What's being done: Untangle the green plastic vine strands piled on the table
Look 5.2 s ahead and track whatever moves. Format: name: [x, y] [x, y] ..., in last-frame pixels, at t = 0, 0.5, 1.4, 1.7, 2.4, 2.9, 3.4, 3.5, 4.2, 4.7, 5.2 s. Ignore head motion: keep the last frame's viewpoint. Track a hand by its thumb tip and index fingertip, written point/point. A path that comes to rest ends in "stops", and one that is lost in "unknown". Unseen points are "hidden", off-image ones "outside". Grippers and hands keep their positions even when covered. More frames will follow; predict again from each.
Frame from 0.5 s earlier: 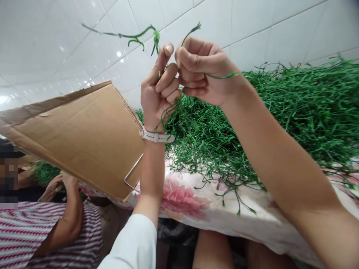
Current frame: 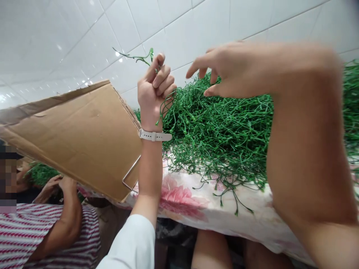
green plastic vine sprig: [153, 60] [178, 85] [216, 128] [190, 117] [203, 127] [196, 123] [191, 124] [191, 124] [209, 130] [186, 123] [209, 126]
left hand: [154, 57]/[158, 54] [181, 86]/[185, 88] [213, 131]/[207, 134] [190, 118]/[197, 117] [206, 126]/[206, 136] [198, 122]/[199, 131] [192, 123]/[193, 129] [194, 123]/[193, 129] [210, 129]/[205, 142] [188, 122]/[187, 126] [209, 127]/[205, 135]
right hand: [208, 93]/[193, 79] [211, 110]/[210, 104] [207, 158]/[212, 155] [216, 132]/[215, 132] [201, 158]/[206, 155] [211, 134]/[215, 139] [200, 156]/[198, 148] [198, 160]/[196, 152] [209, 148]/[221, 155] [208, 148]/[203, 139] [203, 149]/[211, 160]

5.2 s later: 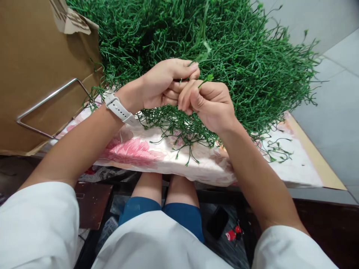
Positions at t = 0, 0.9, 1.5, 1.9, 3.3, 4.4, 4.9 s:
green plastic vine sprig: [201, 57] [163, 41] [201, 77] [171, 28] hidden hidden hidden
left hand: [198, 61]/[190, 72] [171, 42]/[166, 47] [204, 92]/[192, 93] [179, 34]/[182, 54] [192, 28]/[197, 60] [151, 86]/[147, 84] [138, 17]/[137, 28]
right hand: [188, 87]/[185, 110] [168, 107]/[169, 93] [202, 84]/[196, 97] [225, 62]/[241, 28] unknown

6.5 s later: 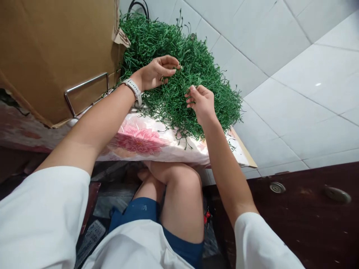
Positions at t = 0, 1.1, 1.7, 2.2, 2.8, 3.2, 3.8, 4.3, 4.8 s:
green plastic vine sprig: [186, 81] [187, 75] [174, 75] [181, 77] [185, 84] [190, 87] hidden hidden hidden
left hand: [175, 77]/[176, 66] [172, 50]/[175, 39] [154, 32]/[163, 33] [177, 49]/[178, 62] [179, 63]/[175, 50] unknown
right hand: [187, 83]/[190, 94] [189, 82]/[188, 91] [179, 88]/[180, 91] [177, 89]/[181, 93] [185, 84]/[190, 89] [187, 83]/[189, 90] [202, 75]/[190, 86] [198, 81]/[199, 88] [197, 82]/[197, 89]

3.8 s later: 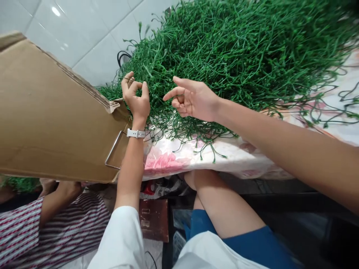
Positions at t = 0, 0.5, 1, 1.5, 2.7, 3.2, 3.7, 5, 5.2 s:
green plastic vine sprig: hidden hidden hidden hidden [176, 111] [167, 104] [166, 94] [169, 93] [169, 90]
left hand: [147, 81]/[143, 90] [160, 91]/[151, 86] [143, 83]/[147, 86] [169, 89]/[165, 90] [168, 112]/[159, 115] [159, 102]/[153, 109] [162, 83]/[159, 97] [165, 87]/[165, 97] [166, 88]/[163, 99]
right hand: [170, 75]/[170, 96] [180, 76]/[184, 83] [181, 76]/[185, 85] [195, 51]/[191, 73] [215, 40]/[217, 52] [229, 20]/[221, 33] [195, 60]/[196, 44] [172, 97]/[183, 94] [174, 91]/[188, 93]

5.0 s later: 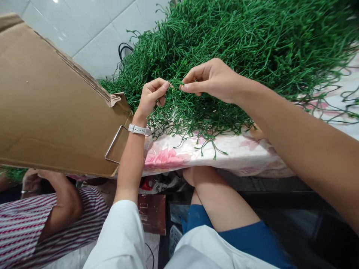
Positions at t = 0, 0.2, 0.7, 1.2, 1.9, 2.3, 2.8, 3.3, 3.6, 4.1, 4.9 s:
green plastic vine sprig: [173, 87] [173, 84] [167, 89] [139, 104] [153, 108] [160, 104] [173, 104] [156, 107] [160, 102] [157, 100] [169, 93]
left hand: [169, 81]/[168, 91] [169, 82]/[166, 93] [168, 86]/[161, 99] [149, 92]/[143, 101] [169, 94]/[161, 102] [173, 86]/[165, 99] [166, 93]/[166, 107] [151, 92]/[153, 105] [149, 69]/[159, 94] [130, 63]/[159, 92] [171, 77]/[170, 82]
right hand: [176, 91]/[187, 88] [178, 84]/[192, 88] [191, 64]/[209, 72] outside [203, 59]/[210, 61] [182, 82]/[187, 86] [181, 92]/[185, 99] [195, 83]/[198, 91] [180, 77]/[186, 88] [177, 72]/[185, 83] [206, 58]/[200, 58]

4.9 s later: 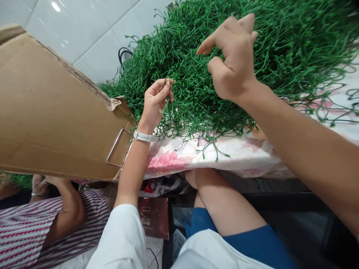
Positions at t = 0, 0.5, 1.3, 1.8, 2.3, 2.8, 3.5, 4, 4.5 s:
green plastic vine sprig: [168, 96] [173, 92] [159, 93] [163, 86] [170, 81] [153, 97] [170, 101] [153, 109] [162, 105]
left hand: [171, 80]/[170, 85] [174, 83]/[175, 86] [160, 73]/[163, 85] [171, 78]/[168, 89] [177, 77]/[175, 88] [155, 77]/[157, 77] [176, 87]/[176, 91] [158, 85]/[156, 94] [160, 77]/[172, 83]
right hand: [205, 60]/[198, 60] [173, 84]/[187, 90] [174, 99]/[189, 102] [191, 76]/[202, 87] [192, 56]/[207, 68] [205, 46]/[213, 50] [171, 104]/[185, 105] [190, 76]/[203, 81] [192, 72]/[193, 69]

